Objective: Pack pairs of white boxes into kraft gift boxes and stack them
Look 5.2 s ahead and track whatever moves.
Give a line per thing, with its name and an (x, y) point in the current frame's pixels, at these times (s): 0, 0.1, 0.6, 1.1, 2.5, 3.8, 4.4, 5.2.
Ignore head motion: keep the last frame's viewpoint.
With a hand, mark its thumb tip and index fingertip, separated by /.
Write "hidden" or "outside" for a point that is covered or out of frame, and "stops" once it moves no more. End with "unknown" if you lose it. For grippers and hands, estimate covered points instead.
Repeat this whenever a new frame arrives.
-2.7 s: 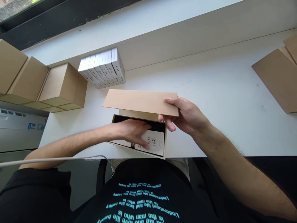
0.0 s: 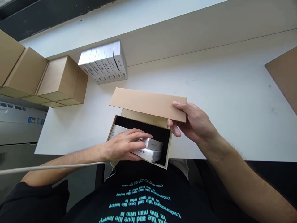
kraft gift box with hinged lid: (142, 130) (142, 130) (141, 129) (142, 128) (143, 130) (146, 130) (154, 110) (80, 99)
small white printed box: (148, 144) (150, 144) (149, 131) (146, 133) (155, 151) (156, 153) hidden hidden
small white printed box: (148, 155) (148, 154) (146, 142) (145, 144) hidden hidden hidden hidden
left hand: (141, 157)/(150, 149) (142, 156)/(147, 152) (143, 141)/(150, 141) (141, 144)/(151, 146) (154, 149)/(158, 138) (135, 144)/(132, 134) (97, 115)/(99, 106) (58, 137)/(57, 123)
right hand: (171, 103)/(167, 108) (172, 102)/(168, 108) (171, 103)/(168, 109) (170, 103)/(167, 108) (175, 104)/(170, 109) (176, 95)/(175, 102) (190, 129)/(197, 135) (84, 79)/(88, 67)

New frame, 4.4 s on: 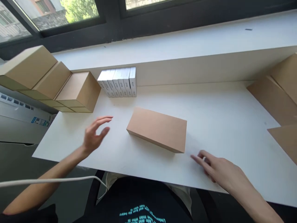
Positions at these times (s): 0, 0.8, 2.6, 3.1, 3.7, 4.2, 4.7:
kraft gift box with hinged lid: (158, 129) (93, 110) (61, 80) stops
kraft gift box with hinged lid: hidden hidden hidden outside (170, 151) (145, 145) (143, 148)
left hand: (107, 127)/(110, 119) (67, 143)/(66, 129) unknown
right hand: (191, 154)/(198, 161) (106, 96)/(108, 86) unknown

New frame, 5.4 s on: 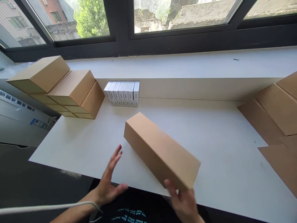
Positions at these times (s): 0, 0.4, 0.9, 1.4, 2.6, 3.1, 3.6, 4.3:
kraft gift box with hinged lid: (160, 153) (154, 154) (153, 140) (153, 141) (152, 142) (154, 144) (153, 143) (149, 142)
small white printed box: (136, 89) (136, 89) (136, 89) (137, 90) (124, 150) stops
small white printed box: (136, 102) (136, 102) (136, 102) (136, 102) (136, 102) (139, 100) (156, 89) (158, 156)
left hand: (126, 186)/(121, 155) (127, 165)/(125, 149) (133, 113)/(132, 110) (133, 111)/(134, 111) (133, 111)/(134, 110) (134, 112)/(136, 111) (134, 113)/(135, 112) (132, 113)/(134, 110)
right hand: (163, 183)/(158, 177) (130, 206)/(122, 175) (155, 106)/(152, 100) (135, 90)/(138, 83) (140, 97)/(139, 102) (135, 101)/(138, 97) (161, 84)/(162, 83) (170, 173)/(166, 166)

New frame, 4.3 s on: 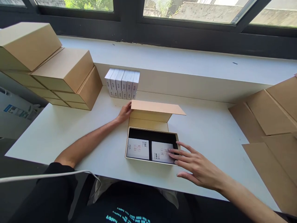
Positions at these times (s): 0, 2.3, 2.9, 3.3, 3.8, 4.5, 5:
small white printed box: (162, 152) hidden (159, 158) stops
small white printed box: (135, 80) (144, 146) (134, 150) stops
small white printed box: (134, 94) (134, 94) (134, 94) (137, 90) (137, 86) (148, 81) (166, 140)
right hand: (176, 170)/(171, 163) (156, 157)/(147, 149) (151, 98)/(148, 104) (132, 90)/(136, 90) (141, 90)/(144, 89) (152, 75)/(153, 75) (188, 149)/(173, 146)

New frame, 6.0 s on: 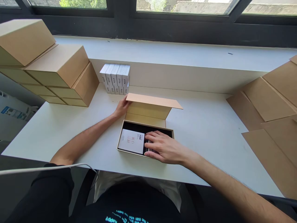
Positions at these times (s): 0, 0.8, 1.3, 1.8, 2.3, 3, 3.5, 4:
kraft gift box with hinged lid: (146, 130) (146, 131) (147, 132) (147, 133) (147, 148) (136, 131) (33, 4) (43, 40)
small white printed box: (155, 144) (157, 146) (157, 148) (158, 150) hidden hidden hidden hidden
left hand: (132, 100)/(133, 98) (132, 100)/(133, 98) (132, 100)/(133, 98) (133, 99)/(134, 98) (119, 123)/(132, 130) (124, 152)/(131, 120) outside unknown
right hand: (145, 153)/(147, 151) (147, 147)/(148, 148) (146, 144)/(144, 145) (153, 134)/(145, 132) (217, 130)/(210, 126) (180, 119)/(175, 118) (179, 120)/(174, 120) (178, 121)/(173, 121)

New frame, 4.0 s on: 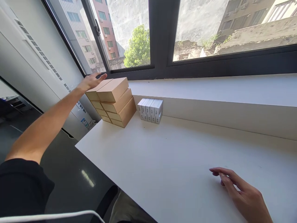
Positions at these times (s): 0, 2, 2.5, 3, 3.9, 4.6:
kraft gift box with hinged lid: hidden hidden (194, 171) (182, 179) (179, 179) (179, 179)

